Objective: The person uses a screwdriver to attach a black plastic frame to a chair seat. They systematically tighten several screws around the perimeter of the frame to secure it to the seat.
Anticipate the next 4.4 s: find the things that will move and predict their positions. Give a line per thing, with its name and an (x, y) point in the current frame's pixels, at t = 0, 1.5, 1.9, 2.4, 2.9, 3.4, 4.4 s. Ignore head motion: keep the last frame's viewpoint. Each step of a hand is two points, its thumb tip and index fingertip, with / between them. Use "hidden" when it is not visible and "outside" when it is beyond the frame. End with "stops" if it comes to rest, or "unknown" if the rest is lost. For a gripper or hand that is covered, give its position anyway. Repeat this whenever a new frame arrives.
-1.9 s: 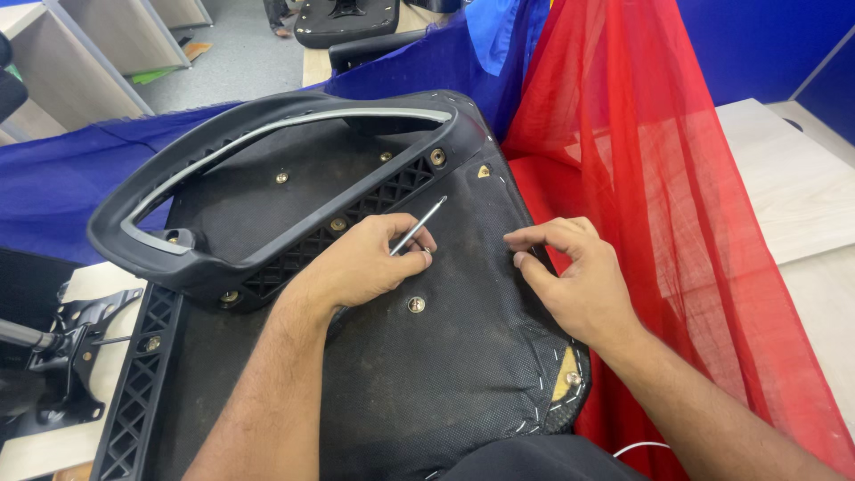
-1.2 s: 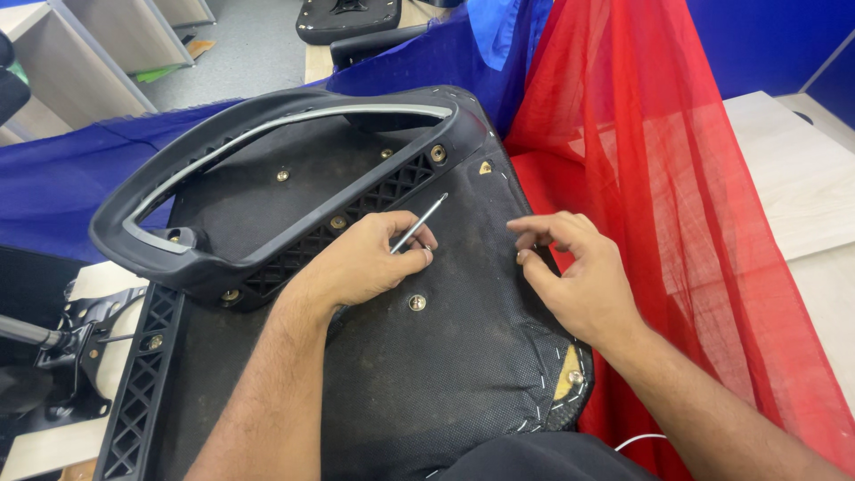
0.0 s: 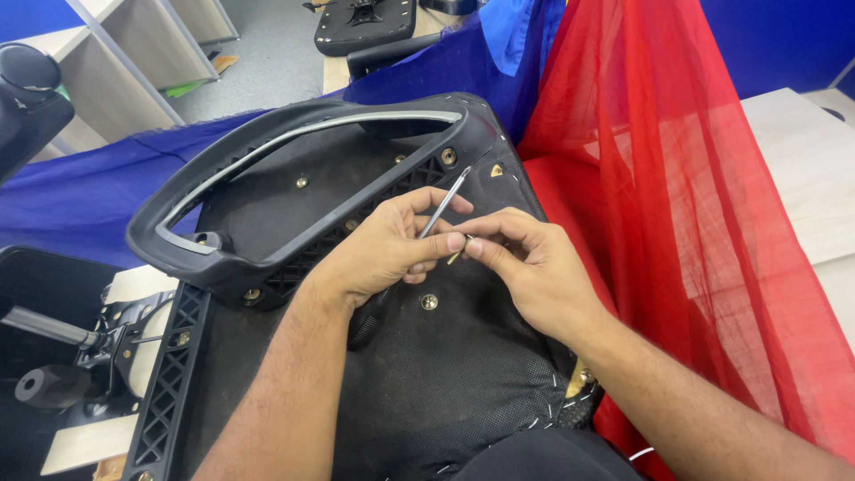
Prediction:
small brass screw: (457, 251) (499, 166) (500, 167) (500, 164) (499, 162) (497, 164) (504, 160)
left hand: (463, 239)/(469, 212) (440, 205)/(470, 204) stops
right hand: (467, 242)/(453, 232) (500, 160)/(503, 150) (496, 156)/(502, 154) (490, 162)/(502, 148) (491, 162)/(502, 161) (493, 163)/(496, 160) (484, 166)/(503, 145)

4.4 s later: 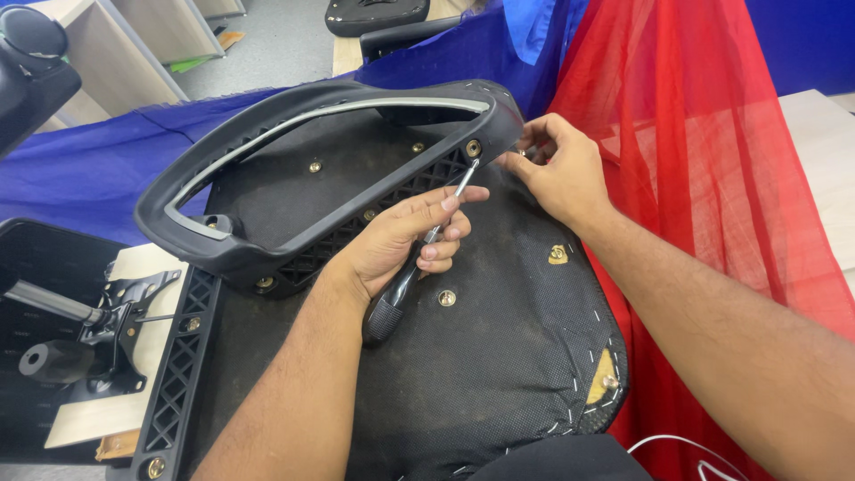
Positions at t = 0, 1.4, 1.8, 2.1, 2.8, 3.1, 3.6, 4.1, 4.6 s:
right hand: (501, 160)/(522, 139) (508, 170)/(536, 106) (503, 163)/(534, 91) (505, 167)/(531, 92) (514, 164)/(543, 105) (514, 160)/(544, 90) (511, 156)/(536, 85) (513, 167)/(543, 98) (510, 160)/(530, 89)

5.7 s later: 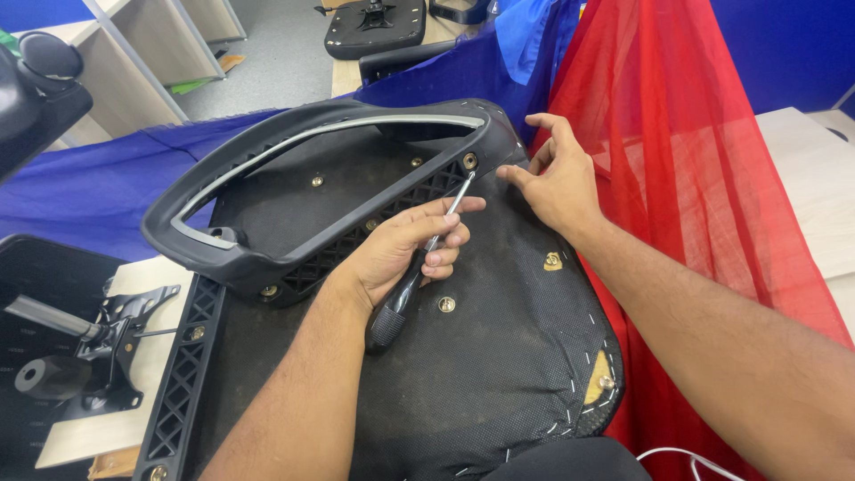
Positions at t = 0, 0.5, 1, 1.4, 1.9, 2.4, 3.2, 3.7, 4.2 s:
right hand: (509, 178)/(534, 128) (510, 170)/(514, 126) (504, 181)/(533, 121) (507, 168)/(522, 114) (512, 182)/(542, 127) (511, 174)/(528, 107) (505, 172)/(534, 94) (508, 177)/(542, 123) (501, 177)/(526, 118)

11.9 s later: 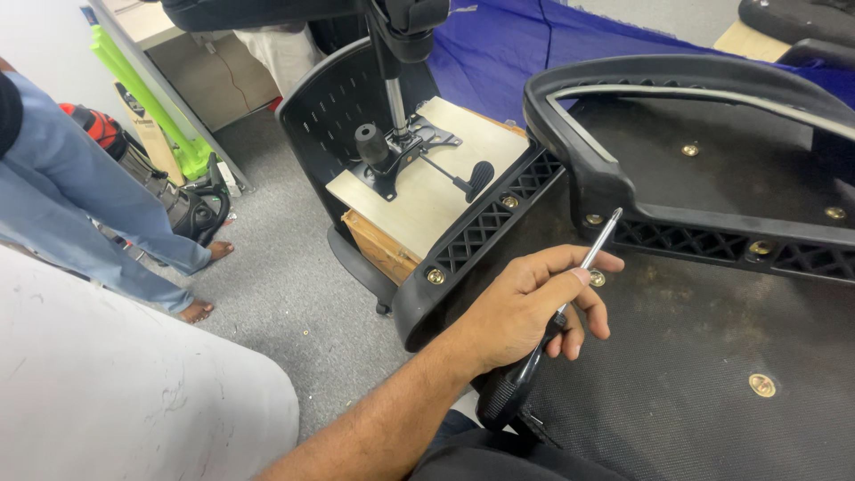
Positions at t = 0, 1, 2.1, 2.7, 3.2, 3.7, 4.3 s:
black-handled screwdriver: (550, 323) (514, 300) (568, 312) (721, 260) (806, 311) outside outside
black plastic armrest frame: (708, 167) (708, 167) (708, 167) (708, 167) (711, 171) (719, 221) (730, 291)
left hand: (583, 275)/(619, 269) (542, 250)/(583, 251) (611, 256)/(646, 270) (726, 208)/(740, 193) (691, 259)/(684, 210) unknown
right hand: (802, 282)/(829, 294) outside outside (687, 280)/(757, 214) (760, 301)/(775, 268) outside outside

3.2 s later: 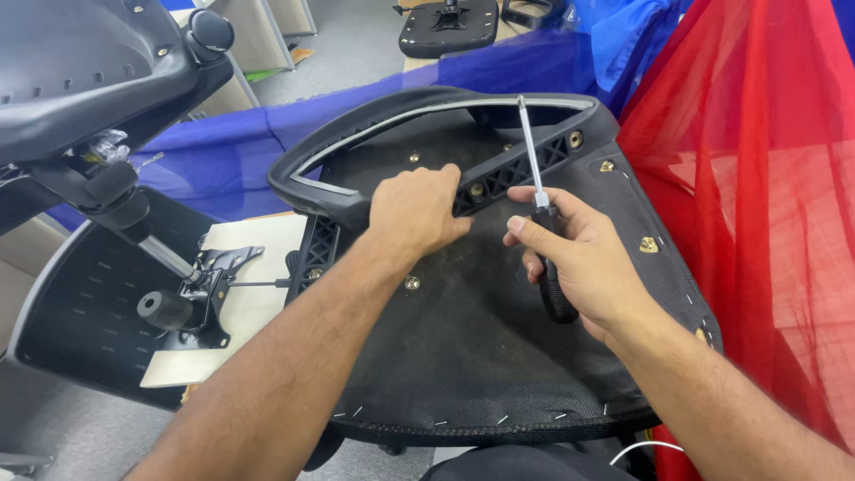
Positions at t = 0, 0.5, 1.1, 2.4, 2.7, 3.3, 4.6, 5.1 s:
black-handled screwdriver: (544, 211) (699, 140) (700, 242) (590, 217) (472, 201) (437, 214) (434, 221) (445, 220)
black plastic armrest frame: (434, 160) (461, 190) (496, 228) (464, 229) stops
right hand: (518, 223)/(513, 196) (657, 132)/(665, 118) (658, 253)/(660, 238) (610, 234)/(602, 146) (468, 171)/(473, 76) (420, 190)/(410, 111) (406, 201)/(409, 118) (440, 179)/(423, 124)

